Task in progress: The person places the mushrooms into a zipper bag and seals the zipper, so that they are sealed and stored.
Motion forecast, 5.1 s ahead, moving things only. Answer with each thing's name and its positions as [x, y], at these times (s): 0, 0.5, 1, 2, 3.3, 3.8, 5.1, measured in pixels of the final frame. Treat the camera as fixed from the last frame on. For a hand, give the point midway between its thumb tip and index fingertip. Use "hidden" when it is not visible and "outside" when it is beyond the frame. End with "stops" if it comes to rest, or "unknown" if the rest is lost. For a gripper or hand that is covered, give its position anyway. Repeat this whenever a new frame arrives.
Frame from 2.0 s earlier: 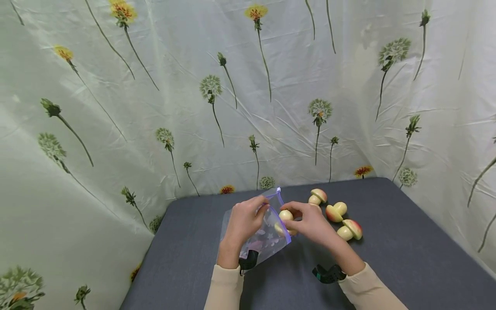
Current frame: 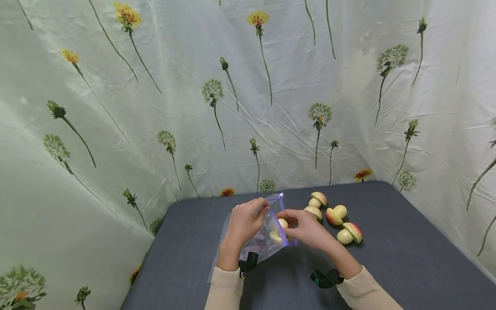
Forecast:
cream toy mushroom with reddish cap: [280, 230] [278, 233] [250, 250] stops
cream toy mushroom with reddish cap: [313, 214] [313, 214] [313, 214] [313, 214] [310, 215] [311, 217] [310, 224]
right hand: [274, 226] [272, 228] [275, 223] [291, 210] [304, 212] [304, 218] [307, 226]

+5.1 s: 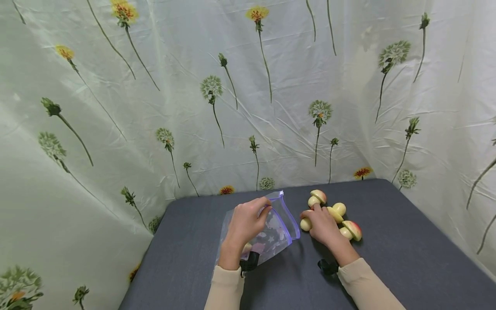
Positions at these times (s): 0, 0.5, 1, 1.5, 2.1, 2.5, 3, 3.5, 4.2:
cream toy mushroom with reddish cap: [310, 223] [310, 221] [309, 222] [308, 220] [311, 214] [312, 210] stops
right hand: [307, 225] [305, 226] [304, 225] [303, 223] [304, 215] [306, 212] [306, 207] stops

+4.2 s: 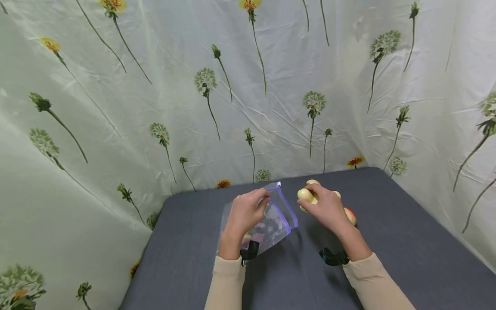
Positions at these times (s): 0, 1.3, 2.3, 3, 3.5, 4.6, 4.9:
cream toy mushroom with reddish cap: [308, 197] [299, 204] [293, 207] [289, 210] [285, 211] [256, 230] [256, 230]
right hand: [300, 196] [291, 201] [284, 203] [280, 205] [277, 206] stops

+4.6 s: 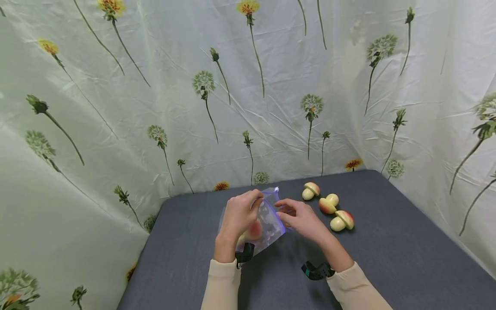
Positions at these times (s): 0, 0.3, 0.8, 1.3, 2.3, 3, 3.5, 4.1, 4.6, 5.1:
right hand: [274, 212] [274, 212] [285, 208] [299, 206] [323, 212] [327, 219] [331, 226] [334, 229] stops

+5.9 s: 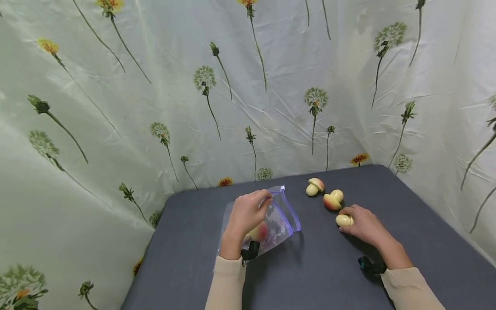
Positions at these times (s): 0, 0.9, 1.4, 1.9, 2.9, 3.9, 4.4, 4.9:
cream toy mushroom with reddish cap: [346, 220] [342, 210] [339, 205] [333, 205] [318, 206] [301, 207] [294, 209] [290, 211]
right hand: [338, 224] [333, 209] [331, 202] [325, 199] [311, 200] [294, 201] [287, 203] [283, 206]

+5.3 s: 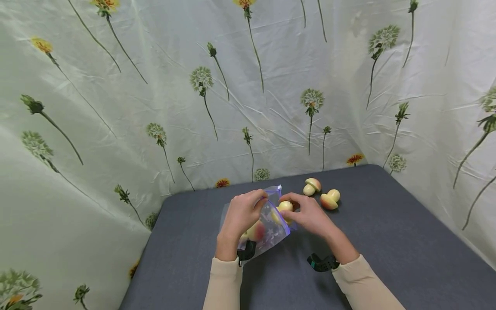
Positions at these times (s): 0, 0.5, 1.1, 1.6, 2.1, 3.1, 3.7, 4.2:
cream toy mushroom with reddish cap: [284, 213] [278, 217] [274, 224] [245, 241] stops
right hand: [278, 208] [275, 213] [272, 216] [271, 216] [278, 210] [313, 194] [322, 190] [330, 188]

